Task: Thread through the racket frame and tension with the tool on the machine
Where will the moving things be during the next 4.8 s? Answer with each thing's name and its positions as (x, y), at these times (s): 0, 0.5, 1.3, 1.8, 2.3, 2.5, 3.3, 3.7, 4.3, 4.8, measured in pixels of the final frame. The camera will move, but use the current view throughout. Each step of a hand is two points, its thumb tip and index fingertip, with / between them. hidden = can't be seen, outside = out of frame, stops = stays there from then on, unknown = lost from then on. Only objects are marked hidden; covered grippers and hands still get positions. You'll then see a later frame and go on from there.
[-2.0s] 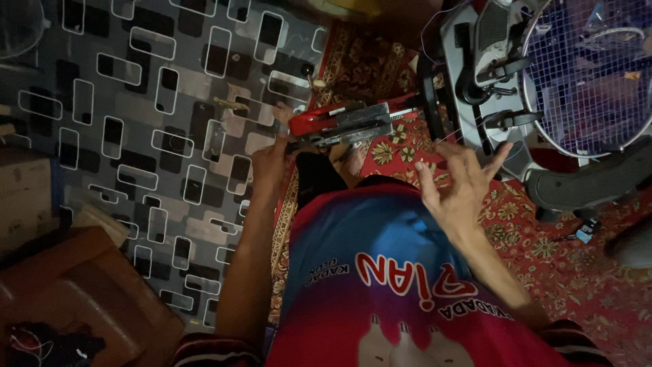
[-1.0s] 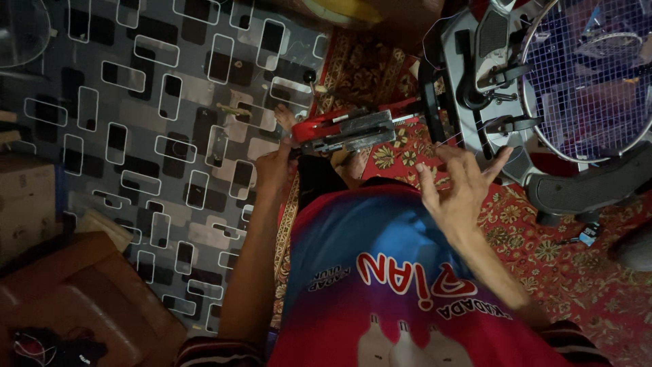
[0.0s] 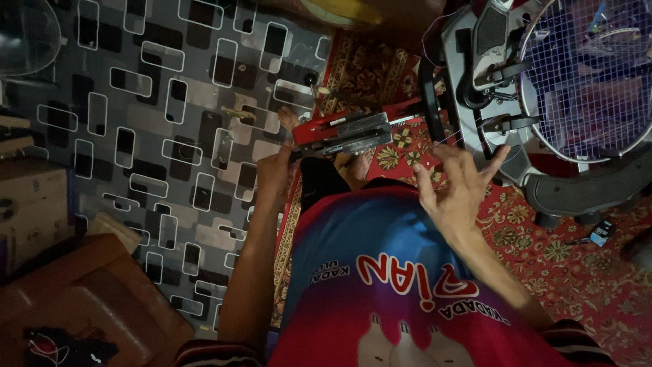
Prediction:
red and black tension head: (342, 133) (342, 136) (353, 133) (401, 114) (426, 116) (429, 115) (436, 115) (409, 108) (392, 122) (375, 130)
crank handle with black knob: (311, 80) (311, 80) hidden hidden hidden hidden hidden hidden (319, 76) (366, 38)
orange-handled awl: hidden hidden hidden hidden hidden hidden hidden (340, 70) (318, 110) (355, 68)
thin white racket string: (446, 139) (447, 141) (438, 124) (439, 117) (432, 112) (453, 100) (454, 104) (450, 110) (444, 119) (439, 127)
left hand: (290, 149)/(297, 172) (291, 147)/(295, 166) (326, 107)/(347, 112) (384, 105)/(398, 101) (423, 122)/(433, 115) (398, 120)/(401, 123) (417, 112)/(419, 109) (340, 81)/(339, 82) (345, 78)/(331, 79) (387, 28)/(380, 39)
right hand: (419, 171)/(432, 163) (419, 175)/(432, 163) (406, 148)/(445, 129) (403, 135)/(430, 122) (417, 131)/(430, 116) (410, 131)/(484, 105) (395, 124)/(473, 108) (395, 119)/(468, 106) (393, 124)/(462, 111) (506, 180)/(551, 158)

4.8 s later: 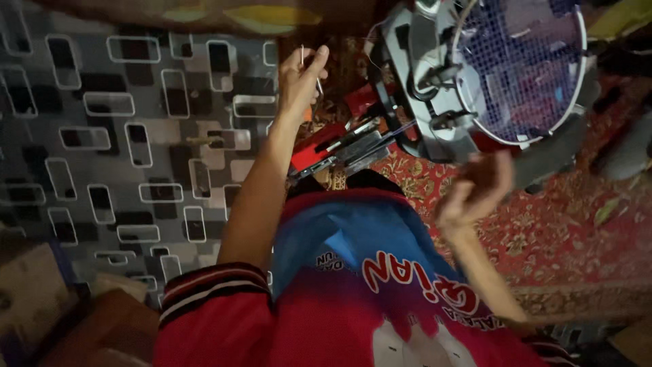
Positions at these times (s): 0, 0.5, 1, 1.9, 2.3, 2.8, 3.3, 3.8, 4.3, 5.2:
red and black tension head: (341, 149) (331, 151) (333, 153) (332, 152) (332, 151) (341, 154) (334, 154) stops
crank handle with black knob: (309, 67) (283, 78) (285, 76) (282, 77) (283, 75) (266, 89) (257, 97) stops
orange-handled awl: (306, 97) (295, 90) (283, 82) (281, 83) (280, 82) hidden hidden hidden hidden hidden
left hand: (325, 55)/(321, 63) (299, 72)/(298, 78) (300, 72)/(298, 77) (297, 72)/(297, 79) (296, 73)/(296, 80) (272, 85)/(273, 89) (260, 100)/(263, 96) (259, 103)/(259, 95) stops
right hand: (467, 181)/(499, 159) (476, 144)/(490, 125) (468, 148)/(483, 126) (462, 145)/(477, 124) (464, 146)/(480, 125) (507, 151)/(525, 131) (592, 157)/(605, 140) (585, 151)/(597, 138) (548, 103)/(607, 65) (537, 86)/(521, 42)

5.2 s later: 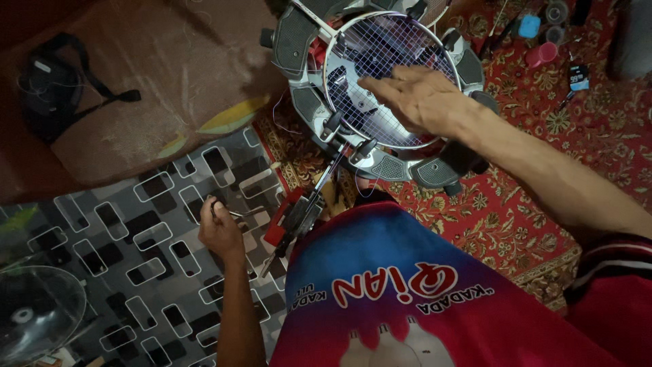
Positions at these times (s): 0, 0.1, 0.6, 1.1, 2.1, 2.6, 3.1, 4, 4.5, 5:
orange-handled awl: hidden hidden hidden hidden (301, 130) (307, 110) (305, 109) (304, 109) hidden hidden
black string clamp: (345, 106) (345, 106) (345, 106) (345, 106) (355, 120) (369, 120) (363, 119) (364, 119) (363, 113) (366, 112)
left hand: (216, 212)/(215, 205) (216, 212)/(215, 203) (217, 212)/(215, 206) (213, 221)/(210, 214) (328, 123)/(308, 107) (338, 115)/(323, 104) (336, 111)/(325, 103) (337, 111)/(327, 102) (314, 130)/(317, 90) (317, 152)/(317, 99)
right hand: (404, 99)/(364, 80) (415, 99)/(368, 76) (461, 117)/(483, 94) (474, 132)/(480, 117) (368, 131)/(371, 130) (363, 149)/(372, 135) (348, 125)/(359, 129) (358, 126)/(377, 130) (373, 146)/(395, 138) (373, 150)/(395, 132)

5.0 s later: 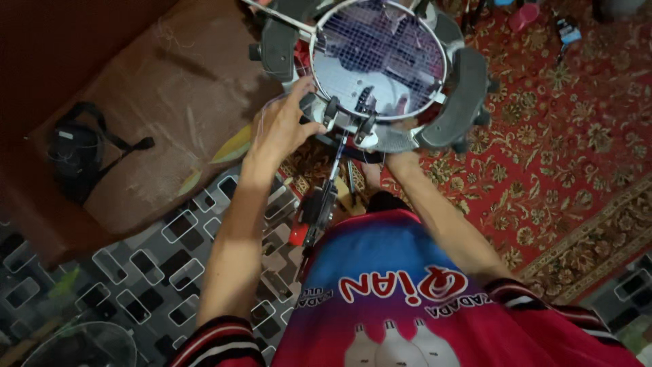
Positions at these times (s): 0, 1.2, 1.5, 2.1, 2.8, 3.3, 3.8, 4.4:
red and black tension head: (315, 212) (322, 212) (313, 232) (311, 231) (311, 231) (311, 231) (319, 229) (319, 213)
orange-handled awl: hidden hidden hidden (405, 178) (407, 143) (368, 254) (307, 180) hidden
thin white racket string: hidden hidden hidden hidden (386, 124) (380, 168) (366, 158) (354, 164)
left hand: (327, 138)/(317, 89) (308, 227)/(309, 204) (297, 251)/(293, 233) (412, 156)/(397, 147) (398, 120)/(384, 127) (379, 231)/(374, 214) (311, 204)/(305, 199) (301, 215)/(311, 204)
right hand: (380, 135)/(397, 113) (434, 166)/(448, 147) (400, 193)/(402, 180) (420, 126)/(431, 96) (398, 156)/(404, 122) (392, 154)/(383, 143) (357, 206)/(356, 204) (336, 228)/(348, 205)

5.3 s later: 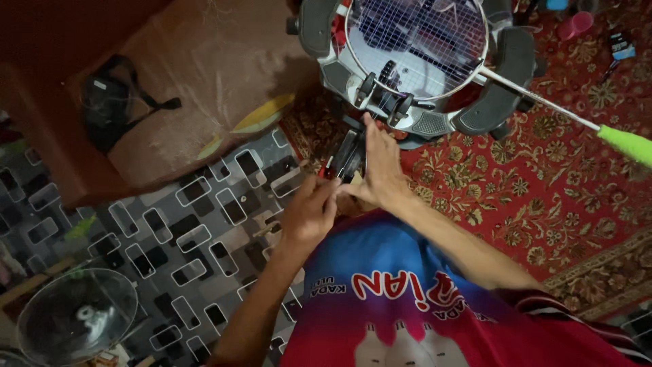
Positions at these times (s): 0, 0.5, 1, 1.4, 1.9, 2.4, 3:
red and black tension head: (344, 158) (351, 155) (339, 166) stops
orange-handled awl: hidden (335, 160) (300, 206) hidden hidden hidden hidden
left hand: (334, 201)/(341, 189) (331, 172)/(336, 154) (311, 212)/(314, 212) (324, 217)/(326, 221) (325, 212)/(327, 218) (325, 213)/(327, 217) (309, 205)/(316, 212)
right hand: (333, 196)/(371, 129) (342, 179)/(369, 132) (340, 178)/(364, 133) (338, 178)/(360, 135) stops

